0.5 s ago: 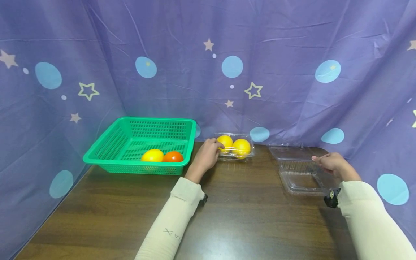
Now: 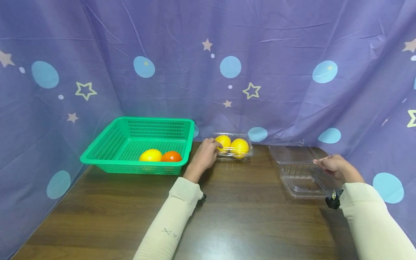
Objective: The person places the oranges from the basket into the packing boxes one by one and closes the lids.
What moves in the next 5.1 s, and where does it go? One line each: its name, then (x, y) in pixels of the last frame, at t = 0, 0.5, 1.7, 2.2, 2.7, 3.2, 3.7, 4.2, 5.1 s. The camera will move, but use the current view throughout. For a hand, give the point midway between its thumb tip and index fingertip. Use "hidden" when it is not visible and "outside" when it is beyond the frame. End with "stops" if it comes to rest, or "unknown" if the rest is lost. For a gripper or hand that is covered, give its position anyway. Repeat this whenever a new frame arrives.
clear plastic clamshell box: hidden (302, 169) (299, 164) (292, 161) (279, 158) (265, 159) (252, 159) (239, 160) (232, 162)
left hand: (215, 149) (215, 149) (215, 149) (215, 149) (215, 149) (212, 145) (193, 133) (175, 138) (174, 153)

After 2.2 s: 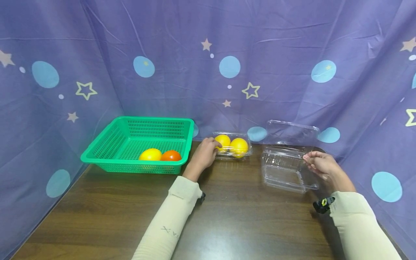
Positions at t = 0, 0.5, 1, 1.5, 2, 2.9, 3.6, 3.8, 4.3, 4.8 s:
clear plastic clamshell box: (290, 160) (278, 157) (263, 158) (250, 158) (238, 159) (230, 161) stops
red-orange tangerine: (171, 157) (171, 157) (171, 157) (171, 157) (171, 157) (171, 157) (175, 155) (176, 155) (174, 147) (177, 135)
left hand: (214, 149) (214, 148) (211, 144) (192, 133) (175, 137) (174, 152) (174, 154) (174, 154) (174, 146) (176, 134)
right hand: (298, 158) (286, 156) (273, 155) (260, 154) (249, 154) (243, 155) stops

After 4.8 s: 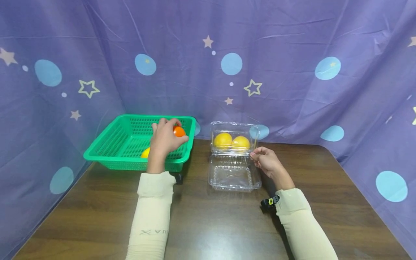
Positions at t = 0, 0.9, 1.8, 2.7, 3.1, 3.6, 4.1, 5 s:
red-orange tangerine: (177, 134) (202, 142) (224, 168) (228, 172) stops
left hand: (178, 132) (202, 142) (225, 169) (229, 172) (232, 171) (226, 165) (206, 153) (169, 140)

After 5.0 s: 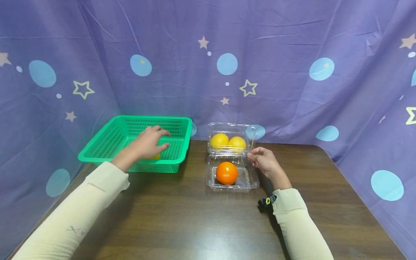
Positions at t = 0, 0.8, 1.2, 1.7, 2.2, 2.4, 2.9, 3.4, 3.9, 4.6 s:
yellow orange: (153, 156) (155, 152) (154, 153) (157, 149) (160, 142) (161, 138) (172, 135) (190, 141) (208, 151) (238, 154)
left hand: (165, 141) (156, 151) (153, 154) (157, 152) (162, 143) (163, 140) (174, 137) (192, 142) (210, 152) (240, 155)

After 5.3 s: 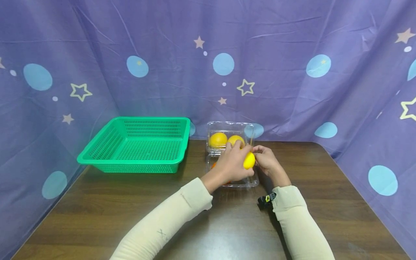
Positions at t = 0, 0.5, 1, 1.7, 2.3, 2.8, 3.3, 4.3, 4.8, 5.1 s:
yellow orange: (248, 160) (249, 164) (249, 166) (247, 167) (244, 169) (240, 169) stops
left hand: (247, 160) (249, 163) (247, 161) (247, 162) (243, 159) (228, 150) (208, 137) (204, 128) (204, 131) (204, 133)

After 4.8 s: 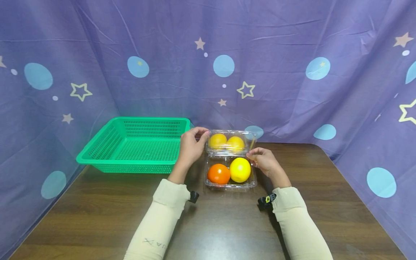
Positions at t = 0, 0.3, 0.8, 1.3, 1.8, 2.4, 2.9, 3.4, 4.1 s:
clear plastic clamshell box: (231, 161) (231, 161) (231, 162) (231, 164) (230, 167) (230, 171) stops
left hand: (204, 132) (204, 133) (205, 136) (205, 141) (204, 151) (204, 168) (203, 179) stops
right hand: (243, 155) (243, 155) (250, 151) (253, 144) (254, 156) (252, 173) (251, 182) stops

